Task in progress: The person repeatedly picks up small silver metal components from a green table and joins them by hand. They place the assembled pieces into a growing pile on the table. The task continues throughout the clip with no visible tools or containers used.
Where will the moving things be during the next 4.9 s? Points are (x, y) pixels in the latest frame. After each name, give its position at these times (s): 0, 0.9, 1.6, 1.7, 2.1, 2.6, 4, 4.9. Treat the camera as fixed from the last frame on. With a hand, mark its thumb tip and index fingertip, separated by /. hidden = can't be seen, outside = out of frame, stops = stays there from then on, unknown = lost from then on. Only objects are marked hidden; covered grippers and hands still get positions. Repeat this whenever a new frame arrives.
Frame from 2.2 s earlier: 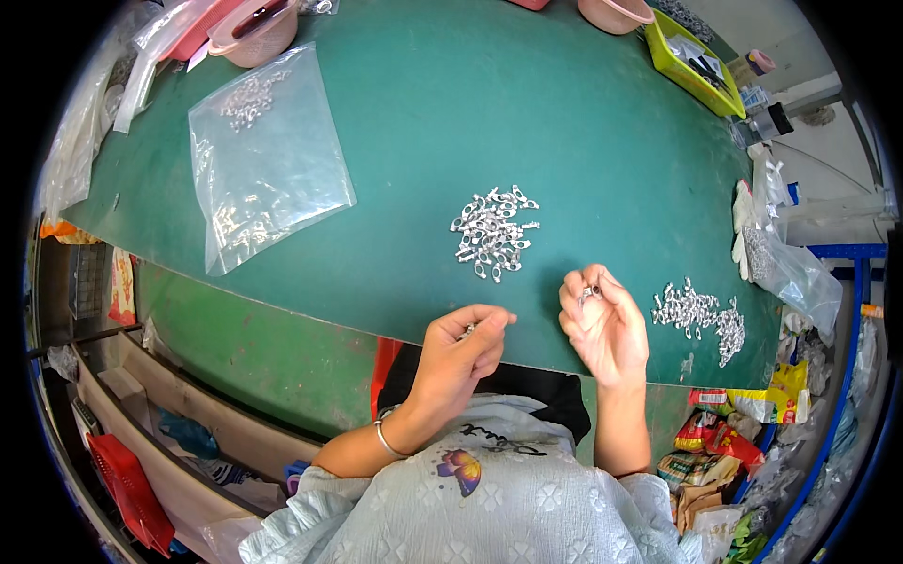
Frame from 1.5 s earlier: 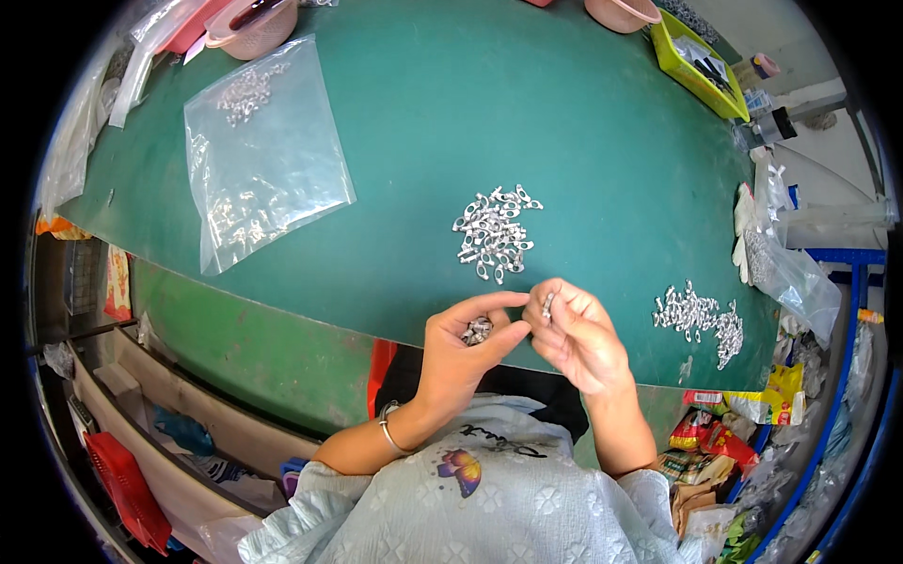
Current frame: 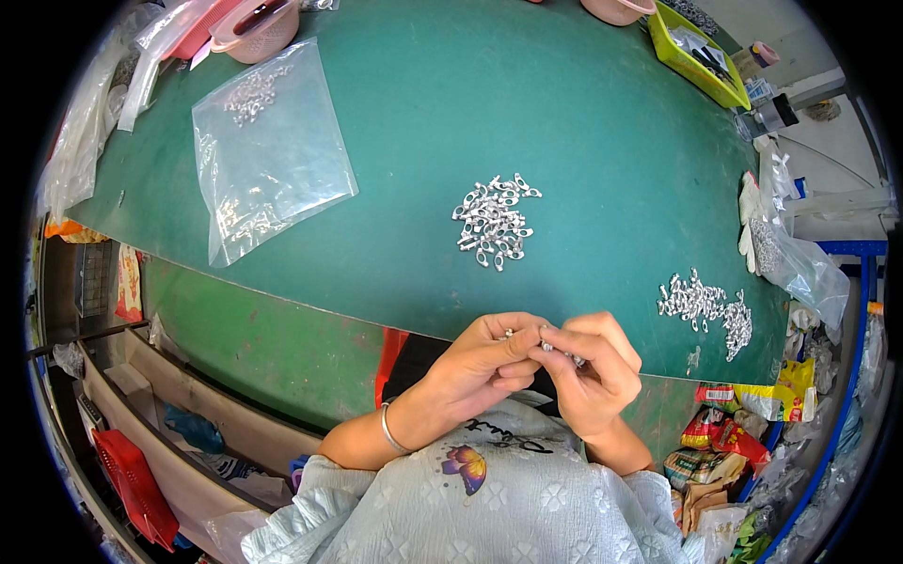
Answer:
handful of small silver metal parts: (508, 334) (479, 335) (493, 360) (504, 372) (516, 379) (467, 341) (547, 415) (559, 378)
small bunch of silver clasps: (571, 357) hidden hidden hidden hidden hidden hidden (672, 424)
silver metal clasp: (525, 231) (530, 239) (578, 338) (573, 347) (571, 369) hidden hidden hidden
left hand: (529, 328)/(552, 335) (492, 288)/(511, 297) (548, 358)/(556, 333) (554, 368)/(563, 345) (557, 377)/(567, 351) (467, 292)/(492, 323) (592, 397)/(594, 385) (592, 384)/(606, 374)
right hand: (533, 347)/(550, 329) (539, 248)/(545, 239) (550, 345)/(546, 326) (559, 353)/(547, 335) (582, 349)/(554, 351) (565, 225)/(558, 225) (617, 382)/(602, 379) (598, 391)/(622, 380)

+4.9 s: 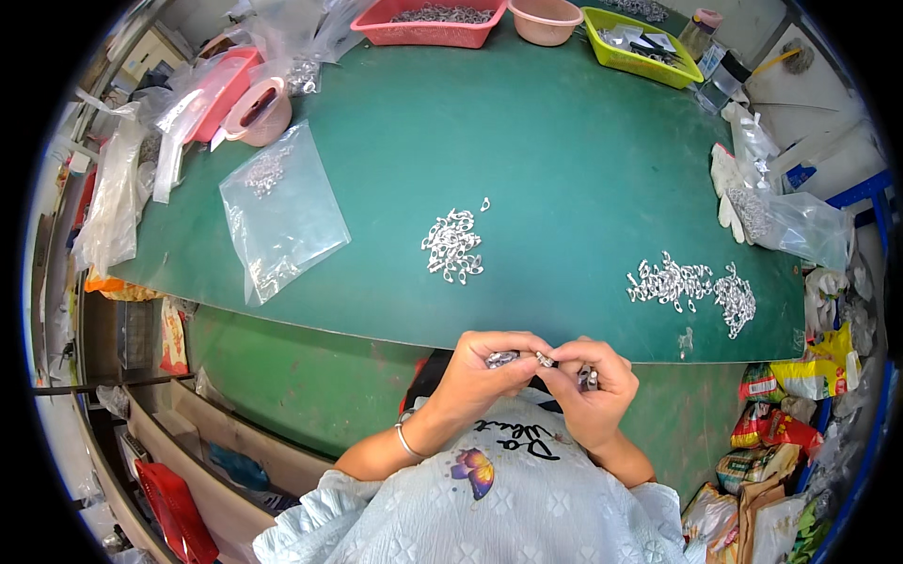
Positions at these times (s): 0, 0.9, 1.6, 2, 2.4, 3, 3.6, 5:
handful of small silver metal parts: (502, 358) (422, 323) (407, 308) (415, 306) (449, 330) (454, 324) (454, 339) (469, 319)
small bunch of silver clasps: (587, 378) hidden (528, 154) (533, 161) stops
silver metal clasp: (485, 204) (485, 204) (485, 204) (493, 236) (500, 304) (503, 315) (507, 252) (520, 246)
left hand: (534, 360)/(550, 352) (413, 290)/(440, 310) (394, 277)/(421, 299) (440, 286)/(453, 283) (494, 321)/(490, 300) (482, 312)/(500, 317) (462, 314)/(475, 331) (463, 280)/(498, 289)
right hand: (538, 365)/(552, 351) (542, 209)/(537, 228) (525, 186)/(517, 165) (497, 242)/(496, 237) (501, 316)/(502, 296) (499, 325)/(500, 309) (512, 266)/(505, 242) (543, 274)/(543, 261)

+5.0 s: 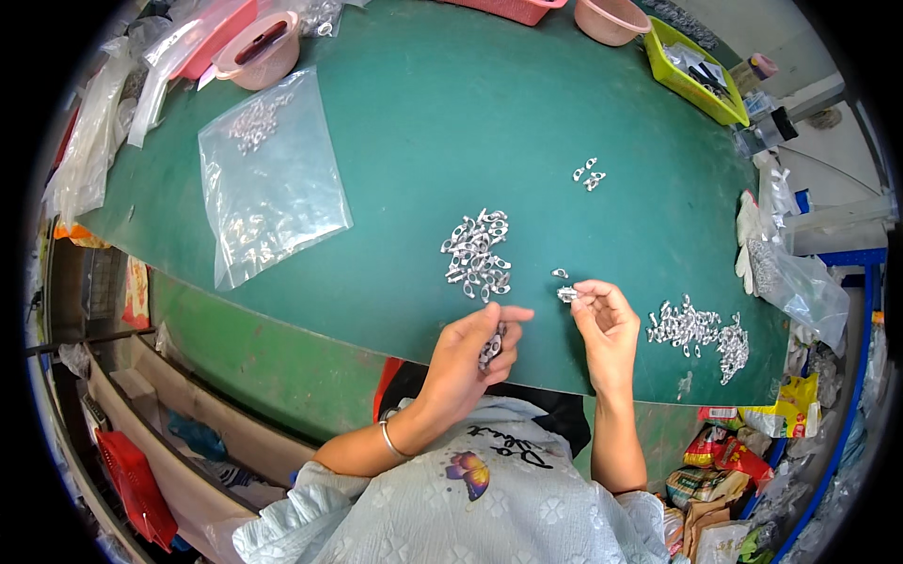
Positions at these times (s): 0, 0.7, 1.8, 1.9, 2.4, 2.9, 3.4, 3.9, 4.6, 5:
handful of small silver metal parts: (491, 348) (507, 365) (502, 368) (503, 370) (502, 370) (498, 353) (496, 336) (503, 365) (508, 362) (510, 376)
silver metal clasp: (567, 293) (566, 293) (566, 293) (566, 293) (566, 293) (566, 293) (574, 305) (569, 355) (576, 356) (579, 367)
left hand: (490, 303)/(527, 317) (502, 311)/(544, 336) (552, 376)/(558, 359) (551, 378)/(559, 362) (551, 379)/(558, 361) (502, 309)/(520, 334) (530, 329)/(540, 326) (550, 367)/(554, 347) (556, 369)/(559, 351) (565, 383)/(563, 364)
right hand: (572, 303)/(575, 289) (531, 375)/(529, 357) (558, 376)/(567, 361) (558, 377)/(568, 363) (558, 379)/(566, 365) (581, 306)/(585, 286) (570, 316)/(576, 303) (559, 360)/(566, 345) (567, 364)/(574, 348) (568, 370)/(568, 359)

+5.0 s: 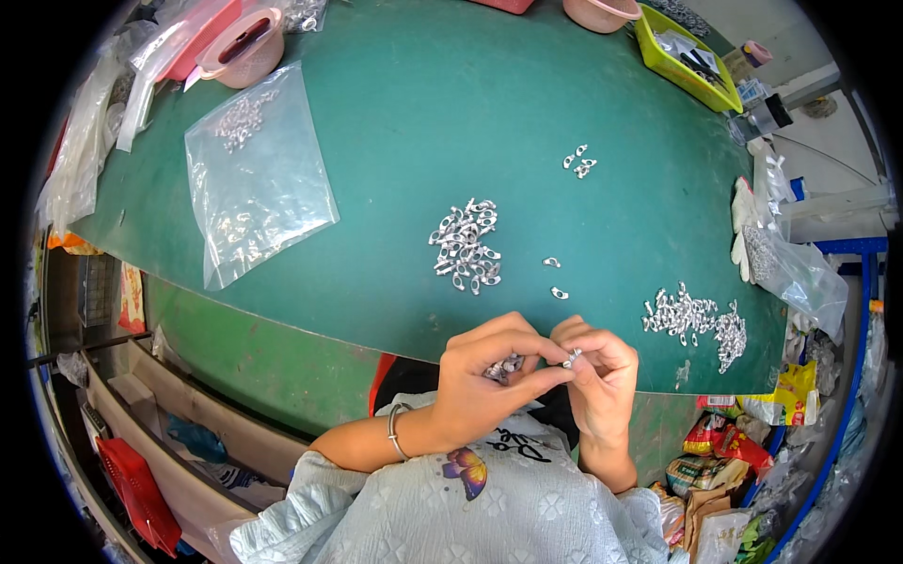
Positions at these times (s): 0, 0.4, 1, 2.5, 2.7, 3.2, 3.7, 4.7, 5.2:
handful of small silver metal parts: (502, 368) (485, 338) (479, 332) (495, 357) (495, 357) (499, 355) (487, 335) (491, 355) (470, 333)
silver metal clasp: (552, 262) (552, 262) (552, 262) (552, 262) (552, 262) (552, 262) (552, 262) (558, 345) (674, 314)
silver metal clasp: (571, 358) (653, 302) hidden hidden hidden hidden hidden hidden hidden
silver metal clasp: (560, 293) (560, 293) (565, 294) (556, 356) (554, 357) (554, 356) (642, 294) (630, 285) (630, 285)
left hand: (559, 374)/(556, 355) (534, 341)/(533, 327) (522, 328)/(522, 321) (538, 361)/(545, 349) (538, 360)/(544, 348) (543, 358)/(550, 341) (524, 332)/(528, 320) (540, 356)/(546, 337) (512, 327)/(517, 317)
right hand: (563, 362)/(562, 350) (653, 311)/(654, 305) (556, 308)/(563, 291) (548, 371)/(557, 349) (547, 371)/(555, 353) (552, 368)/(558, 355) (638, 305)/(645, 291) (552, 356)/(555, 331) (670, 316)/(678, 306)

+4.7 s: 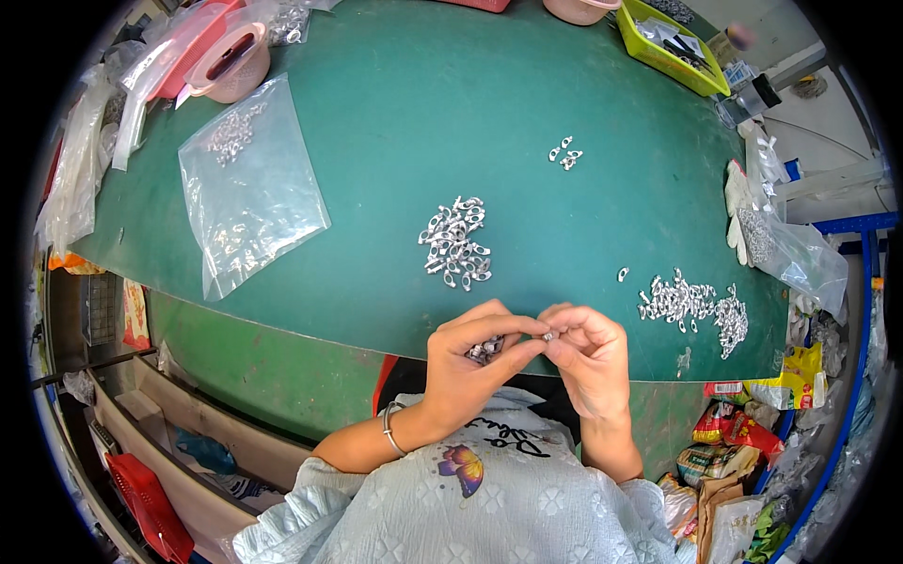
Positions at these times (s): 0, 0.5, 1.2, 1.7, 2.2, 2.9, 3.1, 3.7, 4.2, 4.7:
handful of small silver metal parts: (484, 350) (463, 328) (430, 322) (433, 325) (459, 329) (468, 339) (472, 340) (488, 340) (466, 326) (484, 341)
silver metal clasp: (550, 336) (671, 300) hidden hidden hidden hidden hidden hidden hidden hidden
silver metal clasp: hidden hidden (514, 281) (524, 281) (538, 294) (535, 330) (535, 332) (533, 342) (645, 296) hidden
left hand: (533, 348)/(538, 329) (504, 321)/(508, 310) (461, 306)/(464, 297) (466, 310)/(471, 302) (501, 323)/(501, 301) (514, 336)/(518, 323) (515, 336)/(519, 328) (515, 339)/(532, 340) (501, 320)/(515, 309) (526, 343)/(529, 323)
right hand: (545, 347)/(547, 323) (666, 303)/(674, 292) (508, 289)/(513, 273) (528, 286)/(533, 278) (548, 301)/(542, 285) (529, 345)/(537, 317) (527, 345)/(535, 320) (522, 349)/(533, 329) (643, 299)/(646, 293) (559, 332)/(562, 318)

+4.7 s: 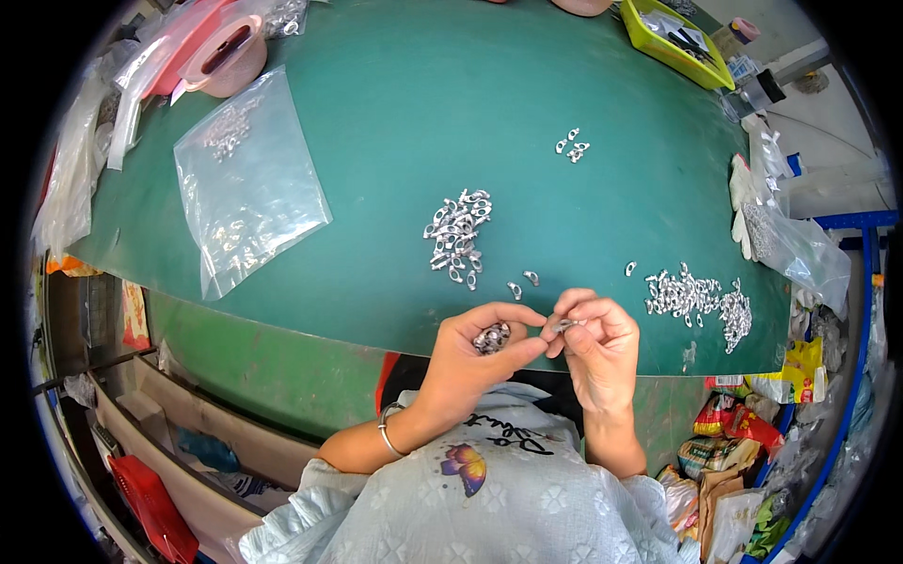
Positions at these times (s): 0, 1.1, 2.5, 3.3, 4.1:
handful of small silver metal parts: (491, 338) (498, 347) (466, 326) (449, 325) (470, 345)
silver metal clasp: (563, 326) (550, 352) hidden hidden hidden
silver metal clasp: (531, 278) (531, 278) (539, 300) (649, 291) hidden
silver metal clasp: (515, 290) (515, 290) (515, 290) (515, 290) (531, 331)
left hand: (535, 341)/(537, 320) (533, 346)/(546, 344) (508, 322)/(513, 306) (492, 313)/(497, 304) (519, 347)/(521, 326)
right hand: (568, 329)/(571, 316) (529, 360)/(547, 339) (538, 311)/(540, 293) (639, 292)/(647, 282) (531, 341)/(537, 320)

